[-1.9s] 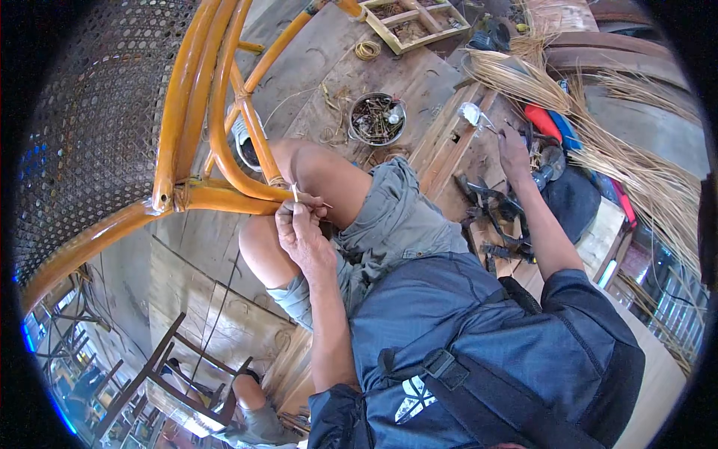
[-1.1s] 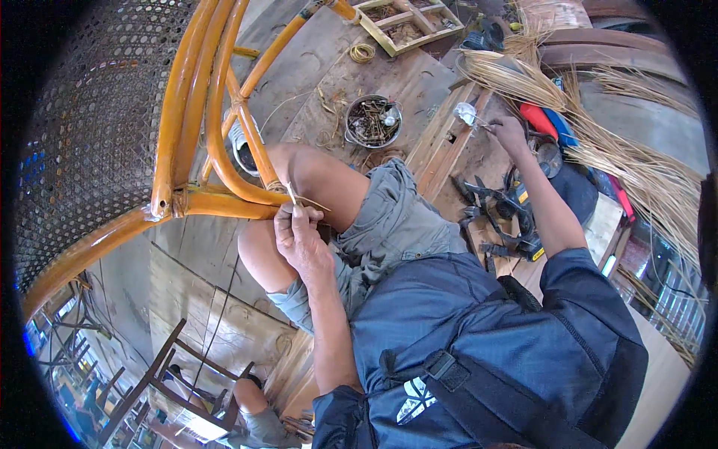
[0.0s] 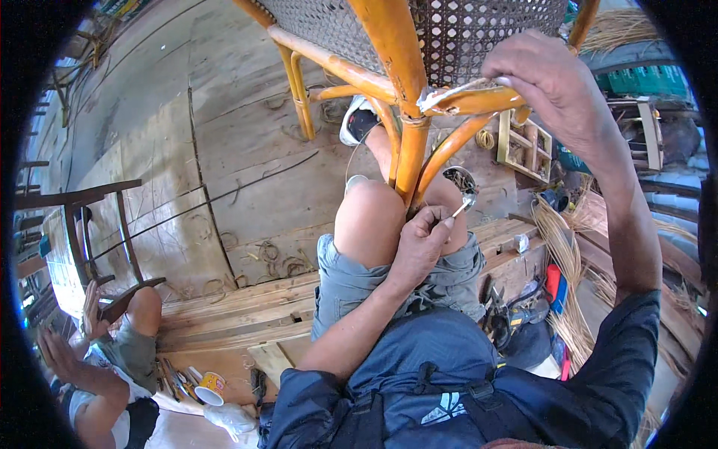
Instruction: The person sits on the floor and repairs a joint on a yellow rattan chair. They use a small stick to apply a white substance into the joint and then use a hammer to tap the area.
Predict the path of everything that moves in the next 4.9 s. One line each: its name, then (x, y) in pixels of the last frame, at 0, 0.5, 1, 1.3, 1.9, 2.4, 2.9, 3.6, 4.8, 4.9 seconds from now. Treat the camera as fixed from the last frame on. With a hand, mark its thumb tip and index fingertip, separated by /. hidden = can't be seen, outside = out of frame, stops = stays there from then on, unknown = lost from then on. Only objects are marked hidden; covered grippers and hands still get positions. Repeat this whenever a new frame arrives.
long wooden glue stick: (455, 90) (452, 81) (454, 76) (459, 73) (559, 174) (522, 258) hidden hidden hidden hidden
short thin wooden stick: (461, 209) (462, 210) (462, 213) (468, 225) (337, 173) (317, 151) (387, 115) (393, 106) stops
left hand: (450, 219)/(451, 227) (449, 222)/(452, 226) (452, 223)/(452, 228) (449, 232)/(447, 230) (344, 191)/(338, 183) (321, 170)/(310, 165) (397, 128)/(379, 135) (395, 126)/(378, 130) (395, 130)/(380, 132) (390, 123)/(374, 128)
right hand: (512, 77)/(496, 65) (496, 64)/(484, 54) (495, 60)/(492, 55) (514, 69)/(509, 62) (561, 205)/(564, 198) (514, 263)/(524, 256) (556, 100)/(571, 85) (532, 57)/(536, 39) stops

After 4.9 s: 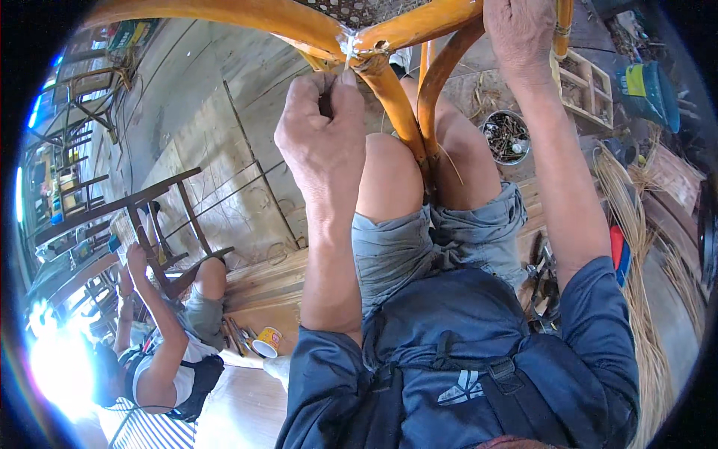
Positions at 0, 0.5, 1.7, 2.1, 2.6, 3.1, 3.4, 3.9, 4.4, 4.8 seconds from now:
left hand: (344, 79)/(337, 87) (343, 78)/(339, 86) (333, 81)/(322, 85) (339, 62)/(325, 63) (337, 68)/(322, 70) (346, 72)/(330, 73) (346, 73)/(333, 73) (345, 76)/(331, 80) (352, 78)/(340, 80) (347, 80)/(338, 82)

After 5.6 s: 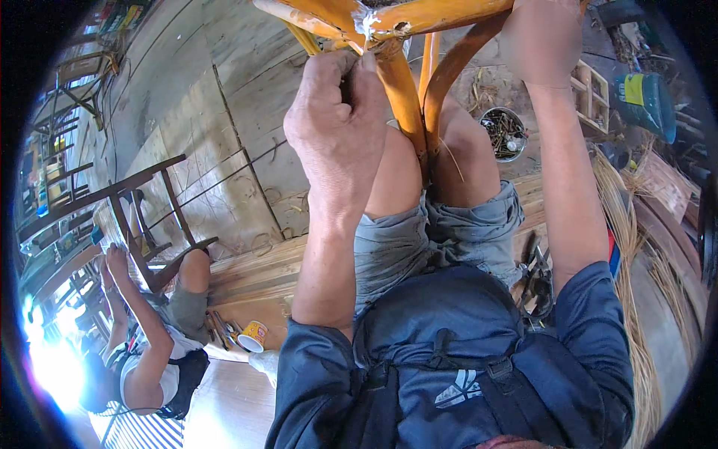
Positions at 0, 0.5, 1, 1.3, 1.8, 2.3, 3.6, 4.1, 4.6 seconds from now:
short thin wooden stick: (366, 45) (333, 40) (359, 48) (353, 46) (351, 35) (337, 44) (342, 28) (343, 29) (334, 25)
left hand: (367, 61)/(353, 65) (357, 31)/(334, 26) (374, 48)/(348, 46) (371, 44)/(347, 41) (366, 37)/(350, 36) (355, 45)/(334, 43) (359, 33)/(336, 28) (362, 35)/(337, 29) (350, 25)/(327, 25)

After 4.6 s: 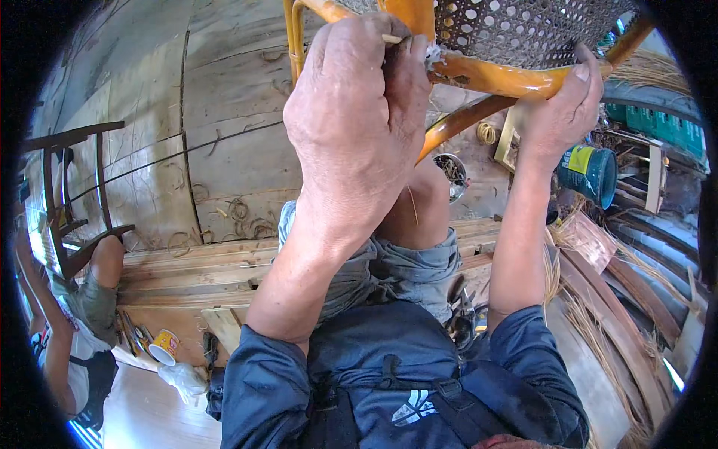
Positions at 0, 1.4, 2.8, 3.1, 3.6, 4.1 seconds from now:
short thin wooden stick: (397, 40) (387, 77) (389, 64) (385, 70) (298, 99) (280, 99)
left hand: (411, 49)/(391, 36) (398, 82)/(383, 73) (405, 72)/(388, 59) (407, 78)/(390, 68) (295, 103)/(297, 98) (261, 113)/(267, 105)
right hand: (584, 72)/(578, 47) (585, 71)/(580, 47) (586, 69)/(579, 46) (584, 70)/(579, 48) (482, 106)/(513, 58) (416, 128)/(445, 63)

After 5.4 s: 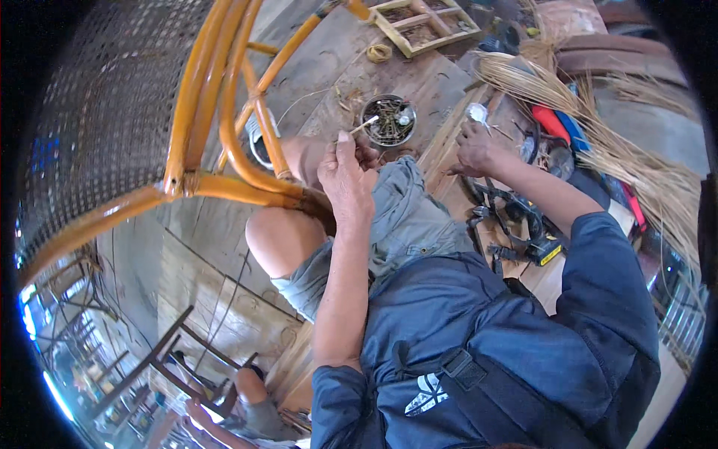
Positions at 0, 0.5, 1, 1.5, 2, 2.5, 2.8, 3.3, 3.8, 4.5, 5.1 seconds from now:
short thin wooden stick: (362, 126) (433, 138) (494, 129) (498, 130) stops
dark metal screw: hidden hidden hidden hidden hidden hidden (479, 112) (247, 106) (222, 115) (249, 106) (253, 123)
left hand: (343, 130)/(358, 138) (427, 153)/(428, 135) (421, 171)/(415, 145) (410, 172)/(402, 150) (403, 169)/(396, 152) (406, 167)/(399, 152) (417, 161)/(410, 149) (420, 141)/(422, 133) (427, 142)/(427, 128) (417, 149)/(420, 135) (414, 156)/(413, 145)
right hand: (451, 174)/(467, 159) (435, 145)/(423, 149) (490, 131)/(491, 123) (503, 129)/(503, 121) (533, 128)/(534, 124) (527, 121)/(529, 114) (472, 108)/(468, 99) (222, 147)/(205, 139) (199, 153)/(187, 147) (218, 149)/(209, 142) (209, 159)/(186, 150)

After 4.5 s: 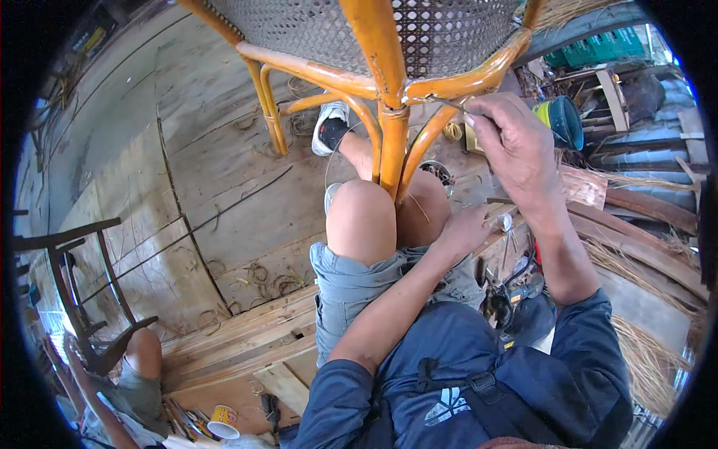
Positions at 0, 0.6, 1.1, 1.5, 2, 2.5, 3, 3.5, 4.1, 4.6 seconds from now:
dark metal screw: (449, 103) (414, 111) (366, 157) (326, 200) (326, 200) hidden hidden hidden hidden hidden
dark-handled hammer: (463, 315) (463, 315) (463, 315) (463, 315) (463, 315) (463, 315) (463, 315) (463, 315) (480, 323) (475, 180)
left hand: (488, 224)/(489, 216) (485, 227)/(480, 219) (445, 212)/(439, 201) (436, 215)/(429, 206) (431, 215)/(425, 201) (426, 221)/(419, 207) (425, 217)/(418, 204) (421, 213)/(413, 202) (430, 183)/(421, 166) (404, 94)/(397, 71)
right hand: (476, 120)/(477, 108) (454, 112)/(450, 85) (503, 96)/(504, 84) (445, 151)/(441, 144) (473, 205)/(470, 196) (500, 262)/(496, 255) (491, 303)/(492, 299) (507, 300)/(510, 295) (478, 306)/(481, 296) (471, 233)/(463, 205)

